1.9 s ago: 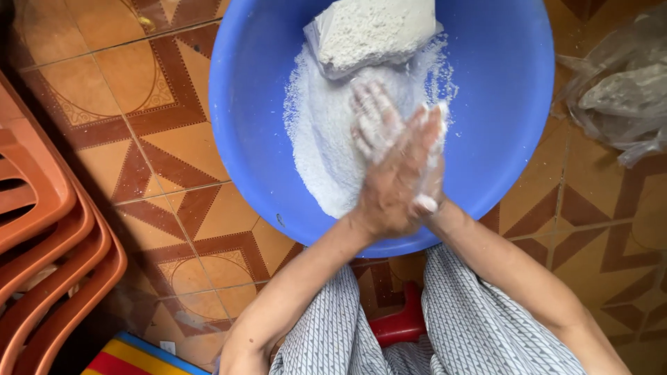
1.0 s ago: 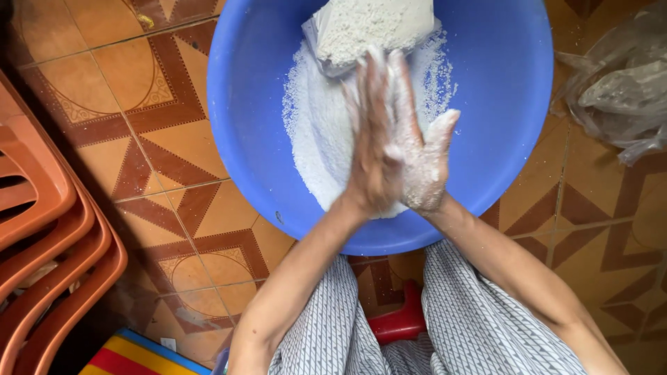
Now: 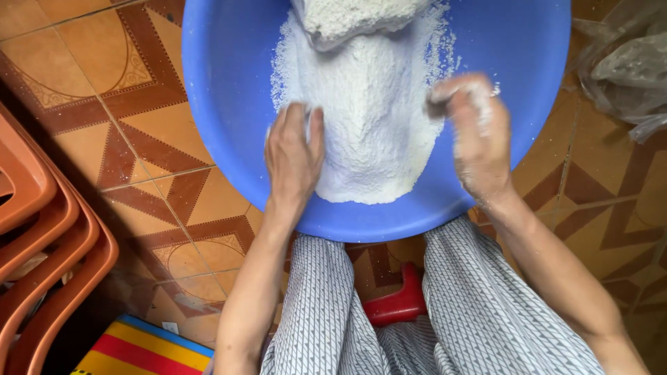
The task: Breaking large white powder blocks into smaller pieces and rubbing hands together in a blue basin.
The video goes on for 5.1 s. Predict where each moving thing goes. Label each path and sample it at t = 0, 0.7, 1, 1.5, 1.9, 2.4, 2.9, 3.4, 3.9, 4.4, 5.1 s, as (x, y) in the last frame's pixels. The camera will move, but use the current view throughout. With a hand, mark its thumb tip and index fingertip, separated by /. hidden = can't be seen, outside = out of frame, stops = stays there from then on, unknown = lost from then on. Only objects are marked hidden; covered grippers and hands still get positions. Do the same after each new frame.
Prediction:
loose white powder: (363, 125) (366, 176) (354, 164) (367, 144) (393, 137) (383, 133) (384, 126) (384, 136) (393, 130) (355, 123) (359, 121)
left hand: (322, 114)/(314, 117) (348, 188)/(339, 196) (333, 145)/(350, 150) (336, 131)/(369, 113) (399, 181)/(400, 95) (388, 153)/(385, 73) (427, 183)/(441, 97) (399, 152)/(407, 78) (389, 151)/(388, 76) (347, 130)/(314, 48) (320, 102)/(313, 35)
right hand: (447, 108)/(434, 98) (390, 189)/(403, 193) (380, 168)/(377, 171) (390, 93)/(360, 54) (433, 98)/(356, 88) (422, 109)/(381, 91) (430, 147)/(422, 81) (449, 116)/(398, 60) (450, 113)/(385, 60) (419, 173)/(363, 73) (419, 168)/(367, 79)

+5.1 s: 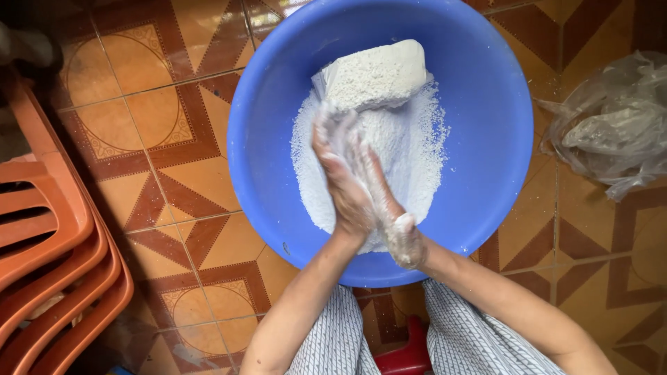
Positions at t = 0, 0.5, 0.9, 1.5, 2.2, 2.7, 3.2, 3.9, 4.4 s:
loose white powder: (368, 177) (366, 179) (367, 204) (371, 203) (368, 189) (388, 183) (391, 178) (390, 179) (368, 188)
left hand: (337, 162)/(332, 112) (317, 109)/(310, 98) (354, 239)/(330, 221) (334, 190)/(338, 195) (338, 184)/(353, 146) (387, 192)/(374, 126) (410, 212)/(406, 140) (397, 199)/(397, 137) (334, 147)/(320, 103)
right hand: (417, 215)/(373, 144) (391, 209)/(377, 169) (392, 242)/(412, 221) (400, 217)/(400, 219) (386, 141)/(355, 138) (427, 152)/(366, 141) (420, 175)/(415, 134) (423, 171)/(374, 156) (422, 192)/(364, 162)

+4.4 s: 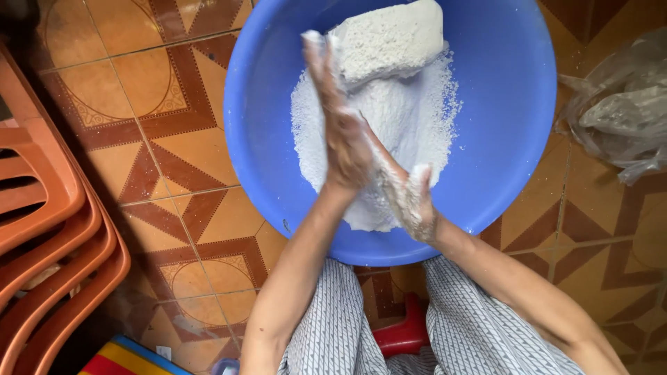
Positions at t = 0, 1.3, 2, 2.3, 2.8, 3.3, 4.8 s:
loose white powder: (375, 156) (379, 152) (396, 157) (398, 155) (402, 150) (392, 152) (396, 137)
left hand: (340, 110)/(326, 59) (331, 129)/(341, 132) (392, 159)/(393, 101) (421, 184)/(416, 104) (434, 203)/(445, 128) (425, 191)/(436, 124) (327, 78)/(304, 39)
right hand: (435, 162)/(371, 128) (426, 129)/(427, 153) (419, 131)/(386, 114) (433, 156)/(421, 102) (448, 131)/(398, 97) (427, 178)/(432, 103) (421, 185)/(379, 125)

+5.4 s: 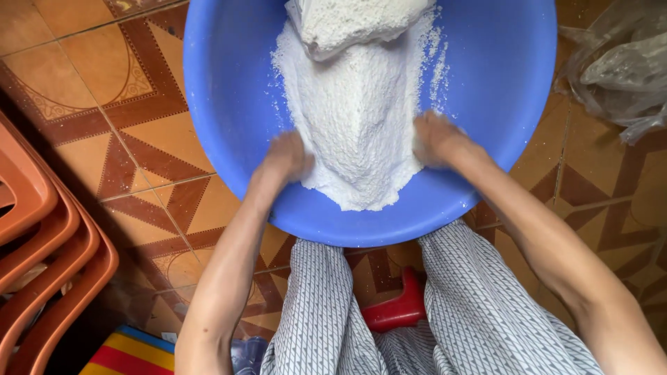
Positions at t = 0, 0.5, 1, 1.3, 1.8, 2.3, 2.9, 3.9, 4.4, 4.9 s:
loose white powder: (360, 141) (363, 153) (351, 147) (367, 145) (380, 143) (389, 138) (381, 136) (359, 132) (355, 126) (361, 145)
left hand: (307, 152)/(294, 137) (324, 157)/(319, 171) (323, 100)/(362, 95) (345, 147)/(361, 95) (383, 166)/(372, 82) (418, 194)/(422, 107) (388, 157)/(374, 80) (301, 112)/(261, 40) (277, 75)/(272, 56) (315, 172)/(309, 174)
right hand: (417, 144)/(418, 118) (412, 156)/(421, 166) (355, 158)/(353, 111) (391, 111)/(377, 70) (415, 121)/(371, 98) (424, 160)/(413, 88) (429, 122)/(384, 76) (395, 146)/(337, 120) (420, 70)/(421, 56) (418, 161)/(413, 158)

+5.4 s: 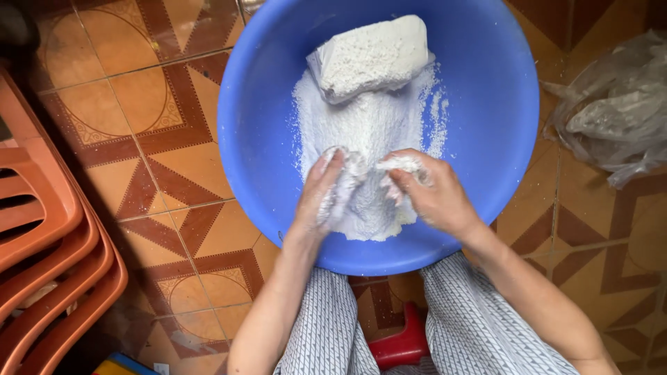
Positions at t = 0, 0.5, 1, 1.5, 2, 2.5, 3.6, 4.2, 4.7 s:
loose white powder: (360, 179) (375, 176) (385, 180) (396, 173) (377, 176) (392, 172) (380, 171) (363, 166) (367, 192)
left hand: (339, 151)/(355, 156) (344, 169)/(372, 148) (403, 207)/(400, 133) (414, 213)/(416, 141) (414, 216)/(429, 146) (401, 198)/(397, 130) (351, 160)/(333, 111) (302, 119)/(299, 107) (328, 214)/(325, 211)
right hand: (391, 174)/(384, 164) (389, 135)/(368, 109) (419, 190)/(401, 136) (445, 149)/(391, 116) (429, 164)/(397, 125) (437, 149)/(394, 115) (433, 173)/(375, 113) (419, 135)/(422, 115) (417, 210)/(412, 203)

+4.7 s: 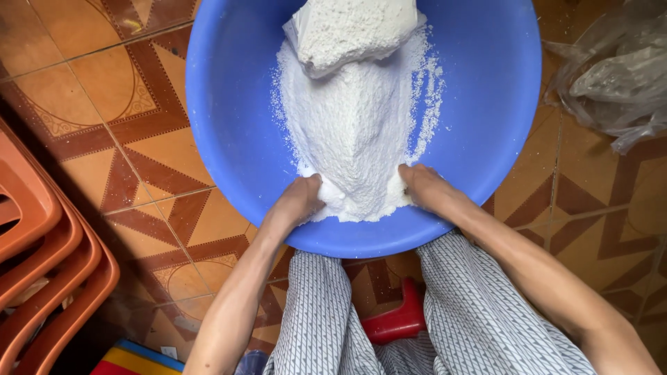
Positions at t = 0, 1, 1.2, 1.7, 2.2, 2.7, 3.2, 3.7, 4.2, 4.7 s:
loose white powder: (360, 172) (361, 162) (362, 158) (391, 158) (378, 158) (389, 154) (371, 149) (359, 148) (353, 136) (359, 165)
left hand: (320, 197)/(316, 194) (327, 161)/(354, 121) (350, 164)/(342, 98) (411, 203)/(408, 119) (385, 187)/(378, 101) (423, 206)/(439, 135) (378, 151)/(348, 87) (281, 109)/(271, 54) (279, 79)/(276, 57) (317, 197)/(313, 173)
right hand: (413, 189)/(408, 181) (379, 116)/(356, 86) (388, 133)/(350, 114) (429, 122)/(373, 94) (413, 146)/(374, 110) (435, 156)/(398, 91) (423, 151)/(380, 103) (398, 168)/(337, 119) (412, 68)/(408, 40) (417, 181)/(408, 168)

